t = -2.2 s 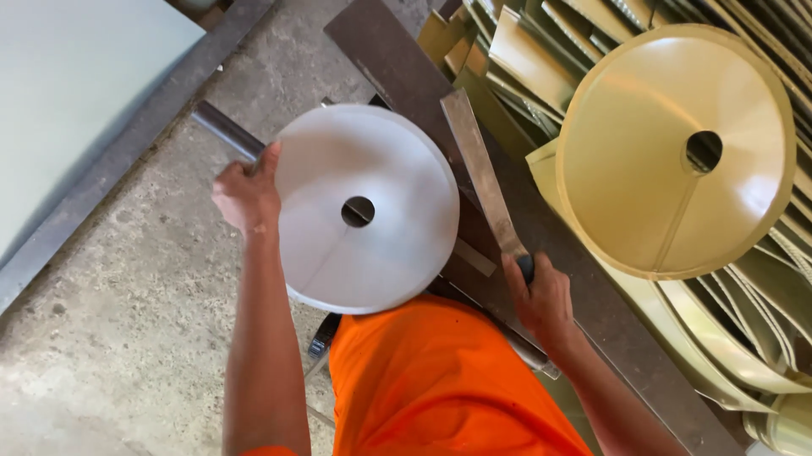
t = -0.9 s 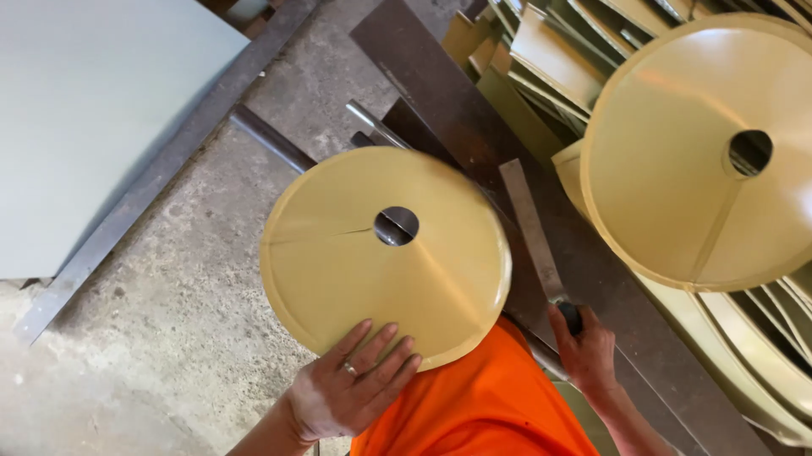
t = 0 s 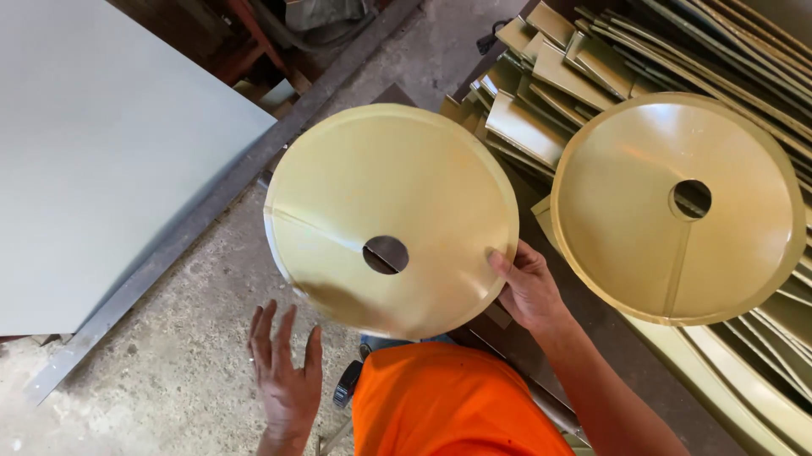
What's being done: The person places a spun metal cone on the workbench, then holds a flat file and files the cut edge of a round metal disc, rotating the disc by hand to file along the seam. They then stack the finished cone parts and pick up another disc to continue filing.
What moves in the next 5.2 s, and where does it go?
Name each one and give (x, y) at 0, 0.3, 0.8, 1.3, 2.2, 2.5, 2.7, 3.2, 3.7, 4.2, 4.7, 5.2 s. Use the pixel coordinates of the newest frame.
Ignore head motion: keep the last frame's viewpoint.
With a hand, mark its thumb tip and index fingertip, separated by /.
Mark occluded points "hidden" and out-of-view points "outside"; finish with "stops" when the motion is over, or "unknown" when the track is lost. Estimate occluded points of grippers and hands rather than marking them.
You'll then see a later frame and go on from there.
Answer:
gold and white metal cone disc: (391, 225) (389, 243) (366, 248) (386, 235) (381, 235) (372, 229) (366, 224) (360, 222) (376, 234) (383, 234) (383, 250) (392, 245)
flat metal file with dark handle: (553, 310) (563, 329) (524, 256) (515, 246) (498, 224) (485, 206) (479, 207) (480, 201) (490, 217) (492, 221) (487, 241) (507, 233)
left hand: (323, 334)/(304, 308) (421, 348)/(415, 302) (288, 267)/(277, 260) (321, 254)/(315, 245) (315, 253)/(307, 244) (307, 230)/(301, 224) (304, 220)/(300, 214) (301, 215)/(296, 208) (314, 253)/(307, 246) (329, 279)/(317, 279) (339, 295)/(336, 288) (353, 302)/(343, 296)
right hand: (495, 255)/(483, 239) (462, 253)/(454, 233) (535, 317)/(562, 299) (531, 312)/(548, 322) (520, 285)/(541, 293) (513, 265)/(538, 272) (507, 259)/(529, 260) (507, 267)/(532, 276) (512, 274)/(533, 282) (516, 280)/(536, 289) (513, 291)/(533, 300) (523, 298)/(543, 305)

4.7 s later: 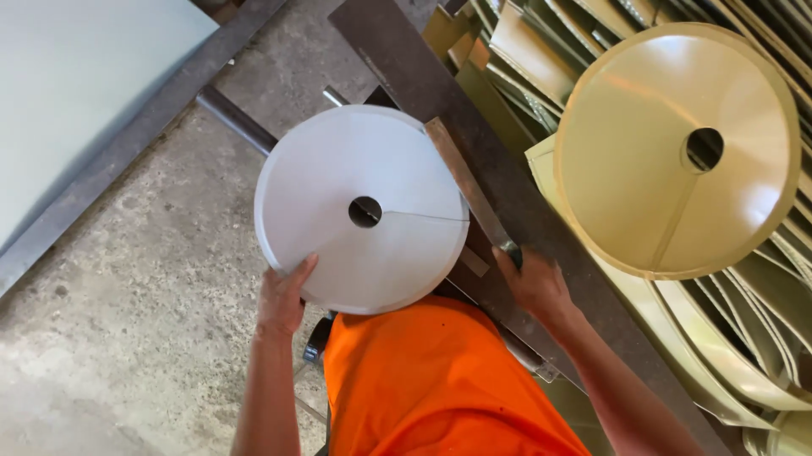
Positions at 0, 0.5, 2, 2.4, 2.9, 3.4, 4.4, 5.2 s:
gold and white metal cone disc: (362, 209) (370, 205) (364, 176) (357, 133) (700, 137) (788, 258) (792, 272) (792, 272)
gold and white metal cone disc: (679, 151) (679, 151) (679, 151) (679, 151) (679, 151) (643, 159) (533, 65) (336, 211)
flat metal file with dark handle: (475, 196) (498, 188) hidden hidden (522, 235) stops
left hand: (312, 256)/(307, 246) (327, 263)/(315, 255) (202, 275)/(195, 223) (221, 247)/(231, 219) (521, 231)/(511, 198) (614, 292)/(721, 215) (479, 82)/(433, 125) (278, 269)/(249, 248)
right hand: (500, 249)/(518, 258) (510, 257)/(529, 264) (514, 195)/(485, 202) (502, 216)/(482, 195) (805, 283)/(803, 257) outside/(791, 360) (736, 318)/(744, 283) (425, 282)/(431, 270)

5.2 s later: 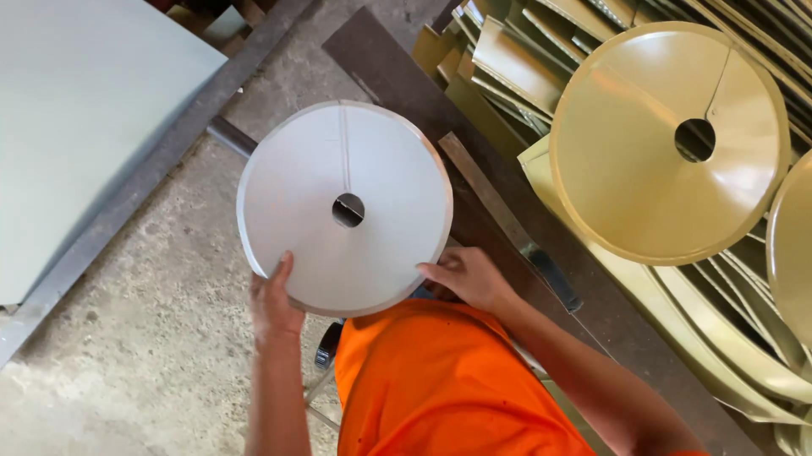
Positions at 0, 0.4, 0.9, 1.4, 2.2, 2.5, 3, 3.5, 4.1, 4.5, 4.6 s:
flat metal file with dark handle: (509, 222) (502, 207) (481, 203) (477, 176) (470, 156) (465, 169) (465, 186) (466, 183) (477, 179) (470, 190) (471, 177)
left hand: (291, 258)/(266, 243) (290, 234)/(275, 216) (293, 218)/(284, 205) (292, 222)/(285, 213) (278, 210)/(272, 199) (278, 209)/(275, 197) (293, 196)/(289, 183) (259, 203)/(283, 188) (300, 245)/(290, 232) (295, 241)/(287, 225) (295, 237)/(288, 223)
right hand: (428, 267)/(435, 257) (527, 269)/(550, 261) (509, 258)/(532, 266) (498, 247)/(521, 258) (491, 235)/(516, 246) (488, 238)/(516, 246) (494, 237)/(518, 246) stops

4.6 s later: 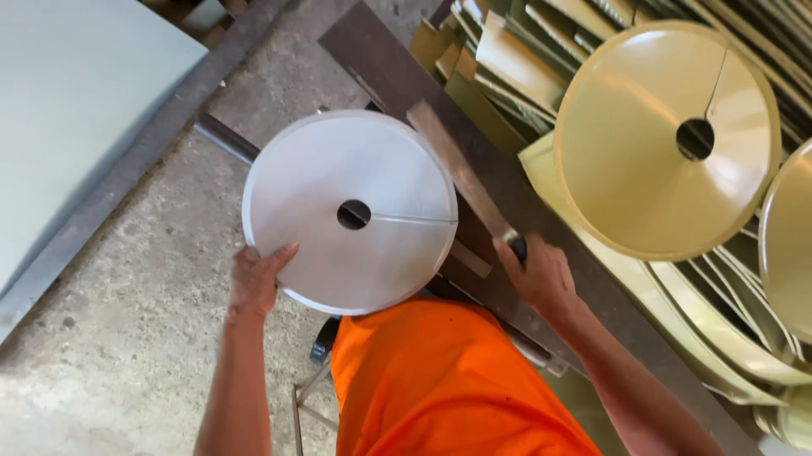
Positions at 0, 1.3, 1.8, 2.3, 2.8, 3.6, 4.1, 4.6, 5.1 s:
gold and white metal cone disc: (350, 212) (345, 206) (341, 202) (340, 205) (335, 207) (337, 202) stops
flat metal file with dark handle: (467, 181) (451, 165) (446, 149) (443, 145) (437, 164) (440, 157) (442, 136) (436, 147) (436, 150)
left hand: (292, 247)/(283, 233) (287, 188)/(255, 159) (282, 177)/(258, 145) (289, 167)/(270, 131) (278, 222)/(237, 204) (276, 199)/(254, 172) (281, 181)/(265, 146) (295, 167)/(287, 125) (295, 169)/(253, 121)
right hand: (494, 247)/(519, 254) (482, 231)/(504, 232) (473, 223)/(501, 229) (475, 214)/(503, 217) (470, 218)/(497, 222) (473, 215)/(499, 222) (474, 205)/(502, 213) (470, 200)/(497, 204) (464, 205)/(492, 210)

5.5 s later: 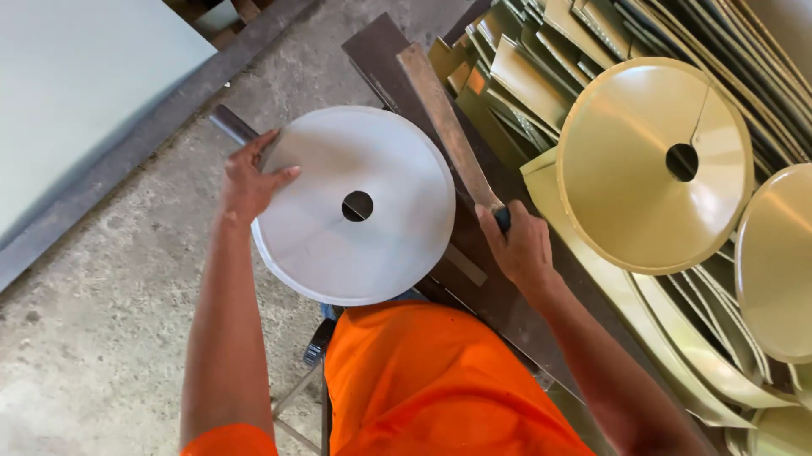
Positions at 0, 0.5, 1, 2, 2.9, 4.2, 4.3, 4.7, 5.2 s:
flat metal file with dark handle: (454, 139) (456, 180) (460, 151) (463, 177) (453, 181) (450, 178) (456, 173) (471, 158) (459, 169)
left hand: (299, 174)/(276, 135) (311, 163)/(298, 123) (318, 161)/(316, 116) (299, 199)/(271, 159) (302, 173)/(296, 124) (299, 201)/(278, 175) (304, 193)/(278, 160) (308, 179)/(295, 142) (315, 163)/(314, 126)

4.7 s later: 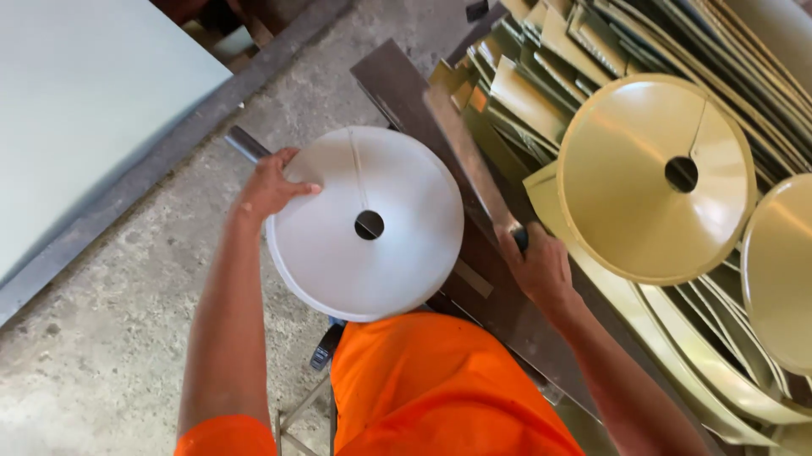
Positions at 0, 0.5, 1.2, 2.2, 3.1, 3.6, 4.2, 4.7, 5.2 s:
gold and white metal cone disc: (365, 223) (362, 218) (359, 227) (508, 126) (762, 222) (803, 299) stops
gold and white metal cone disc: (657, 179) (657, 179) (657, 179) (657, 179) (657, 179) (657, 179) (695, 227) (397, 123) (357, 213)
flat metal file with dark handle: (476, 171) (464, 182) (461, 179) (563, 225) (563, 225) (563, 225) (563, 225) (563, 225) (509, 203)
left hand: (315, 192)/(302, 157) (322, 177)/(321, 140) (337, 175)/(341, 136) (487, 317)/(508, 290) (722, 205)/(726, 186) (634, 192)/(620, 172) (654, 282)/(726, 255) (352, 203)/(322, 176) (308, 252)/(282, 241)
right hand: (495, 239)/(522, 252) (494, 234)/(518, 242) (487, 231)/(509, 242) (633, 257)/(620, 228) outside outside/(800, 403) (745, 322)/(724, 309) (561, 274)/(588, 247) (523, 261)/(539, 276)

